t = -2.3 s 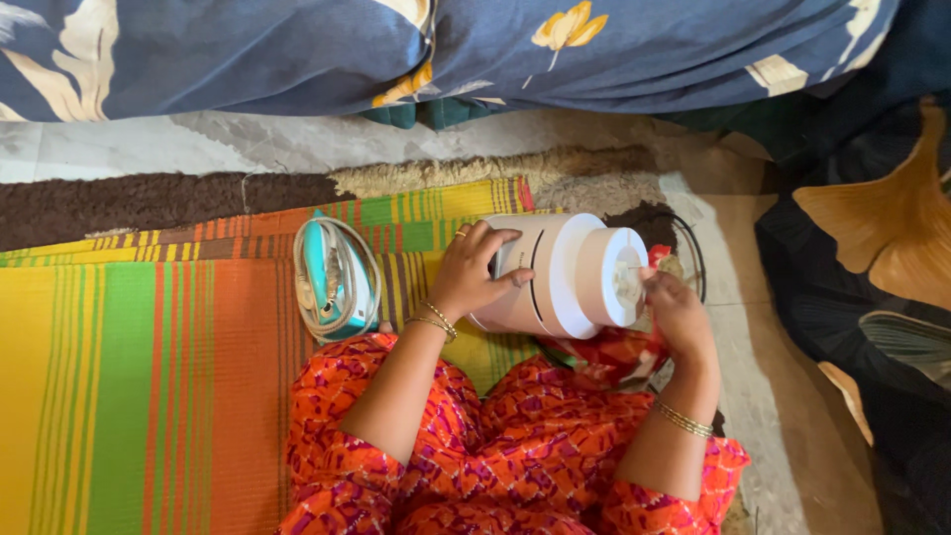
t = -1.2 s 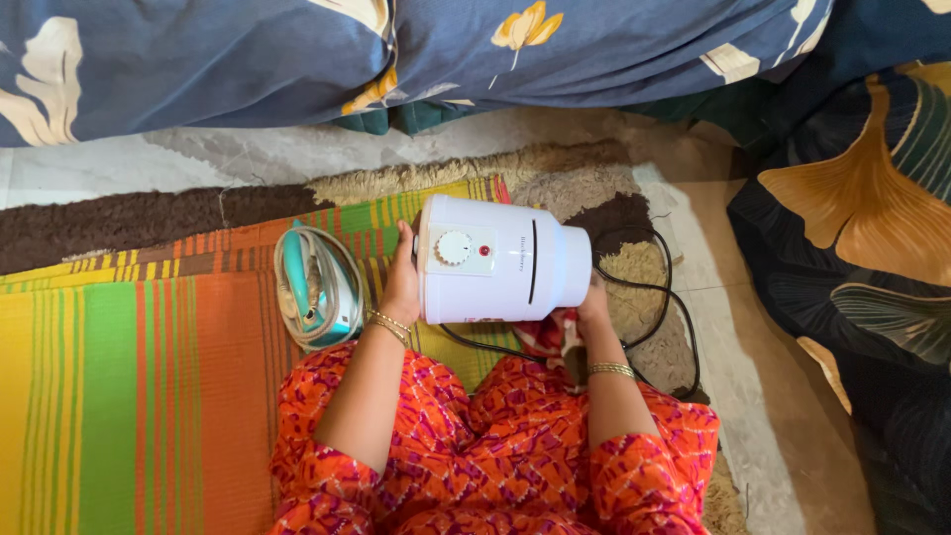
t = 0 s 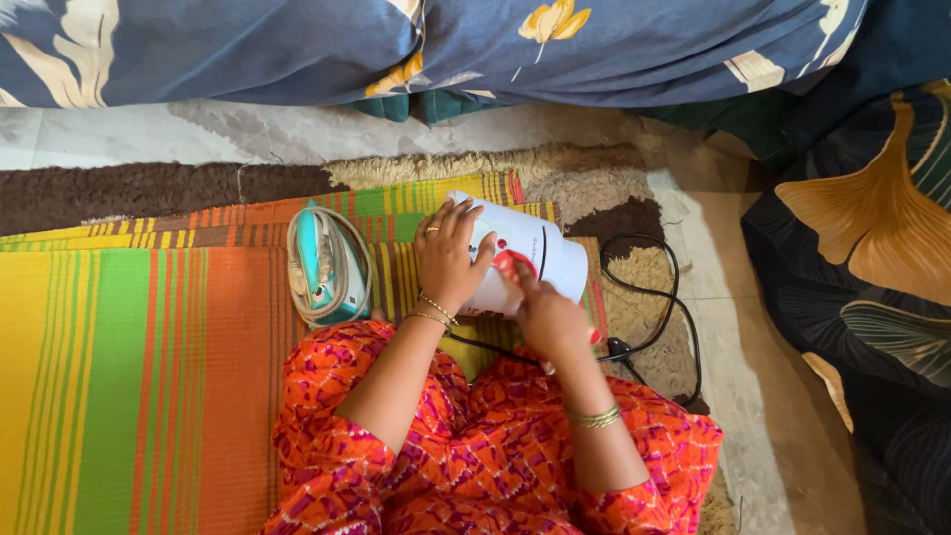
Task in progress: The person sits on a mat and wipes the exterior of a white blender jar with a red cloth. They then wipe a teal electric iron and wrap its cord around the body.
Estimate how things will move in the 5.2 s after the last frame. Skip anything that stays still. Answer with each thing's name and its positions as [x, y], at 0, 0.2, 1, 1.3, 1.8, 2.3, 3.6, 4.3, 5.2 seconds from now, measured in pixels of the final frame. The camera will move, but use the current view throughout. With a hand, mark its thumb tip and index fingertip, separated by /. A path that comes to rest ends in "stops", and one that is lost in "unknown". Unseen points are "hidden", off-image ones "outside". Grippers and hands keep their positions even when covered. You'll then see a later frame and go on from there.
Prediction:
red patterned cloth: [532, 291] [520, 283] [510, 296] [530, 283] [517, 296] [517, 310] [469, 330] [471, 326] [497, 330]
left hand: [490, 236]/[477, 209] [489, 234]/[477, 212] [488, 204]/[472, 187] [490, 202]/[475, 185] [478, 183]/[472, 165] [458, 176]/[447, 146] [450, 181]/[461, 168] [487, 192]/[470, 163] [503, 260]/[512, 226]
right hand: [528, 302]/[523, 260] [517, 305]/[515, 258] [491, 316]/[506, 270] [512, 299]/[543, 248] [500, 297]/[533, 248] [470, 289]/[496, 239] [452, 299]/[473, 245] [485, 308]/[507, 259] [511, 316]/[523, 263]

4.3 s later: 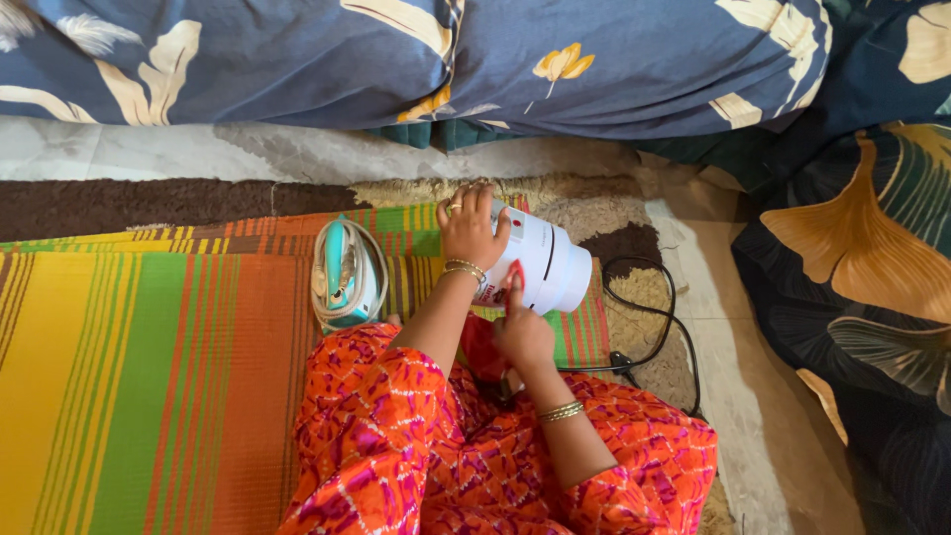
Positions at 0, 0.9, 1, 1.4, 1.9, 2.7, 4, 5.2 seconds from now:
red patterned cloth: [487, 336] [512, 339] [516, 340] [520, 343] [533, 343] [509, 333] [522, 338] [497, 335]
left hand: [504, 212]/[489, 186] [518, 272]/[526, 242] [515, 279]/[525, 248] [508, 300]/[519, 272] [511, 295]/[519, 269] [505, 281]/[500, 253] [499, 280]/[499, 250] [509, 248]/[507, 205]
right hand: [501, 320]/[521, 274] [525, 325]/[536, 278] [530, 315]/[546, 272] [529, 316]/[535, 278] [546, 316]/[575, 288] [515, 332]/[527, 296] [537, 308]/[549, 286] [512, 332]/[538, 308]

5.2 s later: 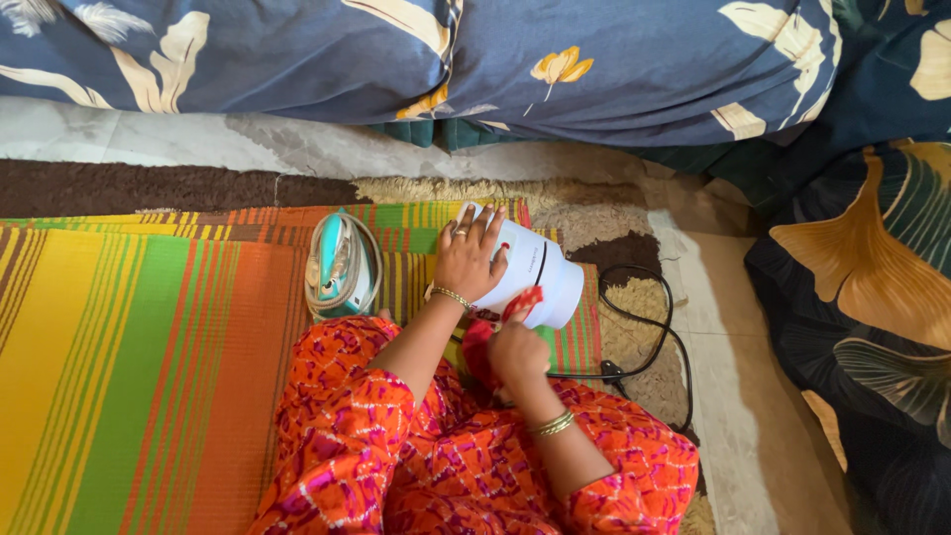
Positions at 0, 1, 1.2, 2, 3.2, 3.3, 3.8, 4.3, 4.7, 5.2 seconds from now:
red patterned cloth: [487, 336] [494, 332] [495, 320] [505, 324] [513, 299] [517, 307] [527, 301] [521, 295] [525, 295] [522, 314]
left hand: [500, 249]/[500, 206] [451, 236]/[453, 228] [463, 235]/[460, 226] [466, 238]/[461, 224] [462, 242]/[465, 224] [464, 240]/[462, 222] [475, 234]/[455, 208] [473, 229]/[457, 207] [460, 231]/[459, 211] [458, 233]/[464, 209]
right hand: [502, 334]/[530, 311] [506, 295]/[534, 278] [497, 292]/[533, 274] [520, 278]/[559, 270] [474, 261]/[485, 249] [497, 268]/[509, 253] [491, 279]/[506, 255] [530, 252]/[549, 240] [502, 233]/[525, 230] [464, 251]/[493, 231]

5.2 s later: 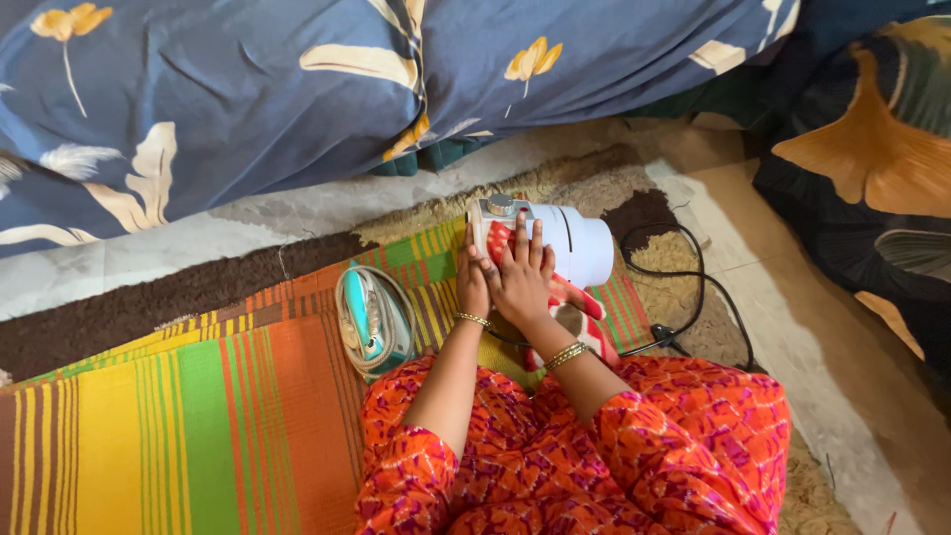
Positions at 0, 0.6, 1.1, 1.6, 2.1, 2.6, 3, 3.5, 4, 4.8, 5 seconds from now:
white blender base: [538, 250] [525, 244] [535, 249] [535, 249] [535, 249] [535, 249] [535, 249] [535, 249] [541, 251] [541, 275] [535, 280]
red patterned cloth: [565, 305] [541, 324] [558, 329] [580, 378] [580, 378] [576, 326] [579, 308] [647, 297] [632, 279] [596, 273] [593, 271]
left hand: [472, 248]/[470, 223] [471, 265]/[464, 244] [476, 383]/[460, 334] [449, 390]/[432, 339] [536, 339]/[533, 306] [470, 479]/[432, 453] [429, 427]/[430, 419] [471, 320]/[470, 314] [545, 211]/[531, 193] [528, 246]/[528, 236] [521, 246]/[501, 218]
right hand: [485, 263]/[505, 235] [528, 265]/[545, 246] [523, 284]/[543, 249] [591, 201]/[597, 204] [587, 237]/[582, 236] [553, 277]/[568, 261] [562, 262]/[566, 265] [669, 195]/[664, 193] [641, 209]/[638, 215] [562, 257]/[567, 244] [568, 258]/[579, 231]

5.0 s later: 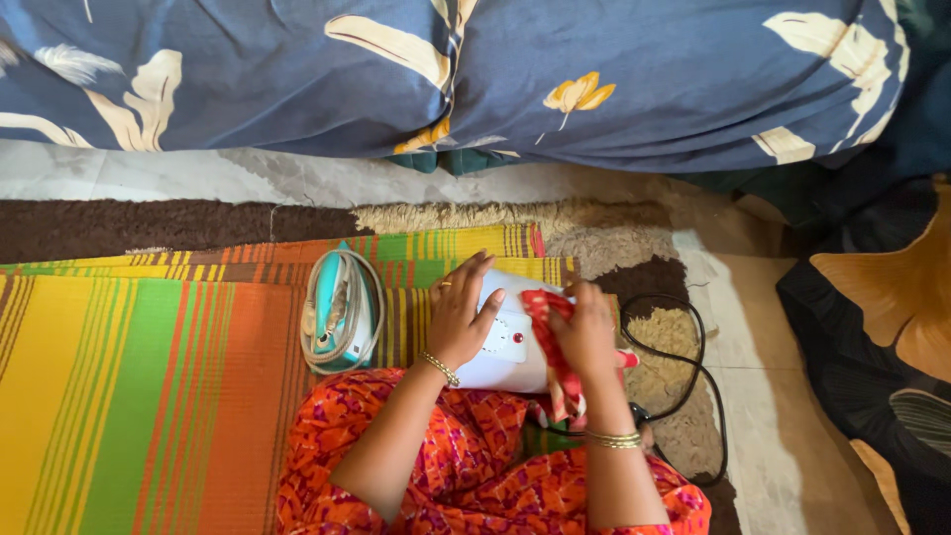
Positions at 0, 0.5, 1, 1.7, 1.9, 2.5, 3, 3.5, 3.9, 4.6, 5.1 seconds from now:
white blender base: [508, 328] [519, 330] [507, 329] [510, 340] [507, 341] [511, 344] [507, 343] [508, 341] [508, 340] [524, 311] [536, 297]
red patterned cloth: [562, 349] [569, 330] [557, 326] [552, 344] [546, 347] [558, 348] [553, 348] [553, 349] [553, 351] [569, 377] [588, 394]
left hand: [500, 294]/[491, 258] [477, 278]/[457, 248] [481, 283]/[477, 271] [465, 271]/[469, 297] [463, 271]/[468, 297] [460, 271]/[468, 294] [460, 271]/[467, 294] [458, 270]/[466, 293] [469, 275]/[466, 283] [510, 299]/[505, 282] [531, 252]/[515, 243]
right hand: [551, 313]/[570, 289] [528, 307]/[548, 277] [553, 294]/[549, 282] [515, 343]/[514, 273] [526, 340]/[515, 275] [537, 329]/[527, 270] [535, 326]/[527, 268] [535, 330]/[528, 270] [520, 317]/[520, 270] [546, 293]/[547, 282] [537, 328]/[546, 317]

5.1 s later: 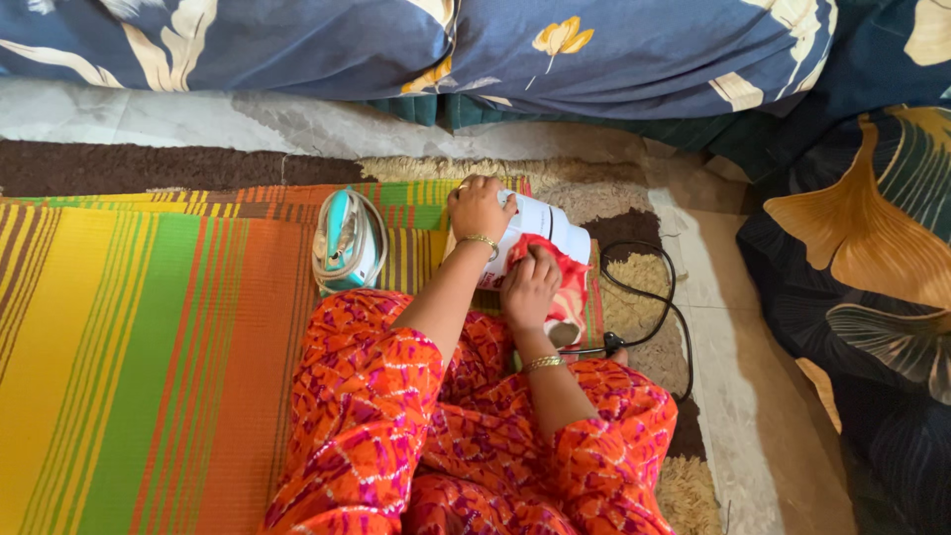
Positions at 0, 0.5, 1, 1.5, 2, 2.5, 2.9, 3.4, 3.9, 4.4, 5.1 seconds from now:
red patterned cloth: [556, 285] [564, 271] [553, 290] [553, 294] [537, 307] [541, 309] [527, 277] [524, 302] [528, 311] [526, 309] [517, 307]
left hand: [514, 198]/[500, 190] [512, 203]/[500, 191] [512, 193]/[500, 181] [460, 224]/[459, 206] [458, 222]/[458, 205] [459, 224]/[463, 208] [458, 225]/[462, 208] [455, 221]/[460, 207] stops
right hand: [518, 263]/[526, 253] [545, 220]/[552, 219] [512, 256]/[516, 247] [516, 247]/[517, 241] [473, 278]/[471, 275] [478, 266]/[474, 258] [485, 211]/[485, 200] [468, 263]/[474, 238] [471, 312]/[467, 283] [473, 283]/[489, 246] [470, 269]/[500, 228]

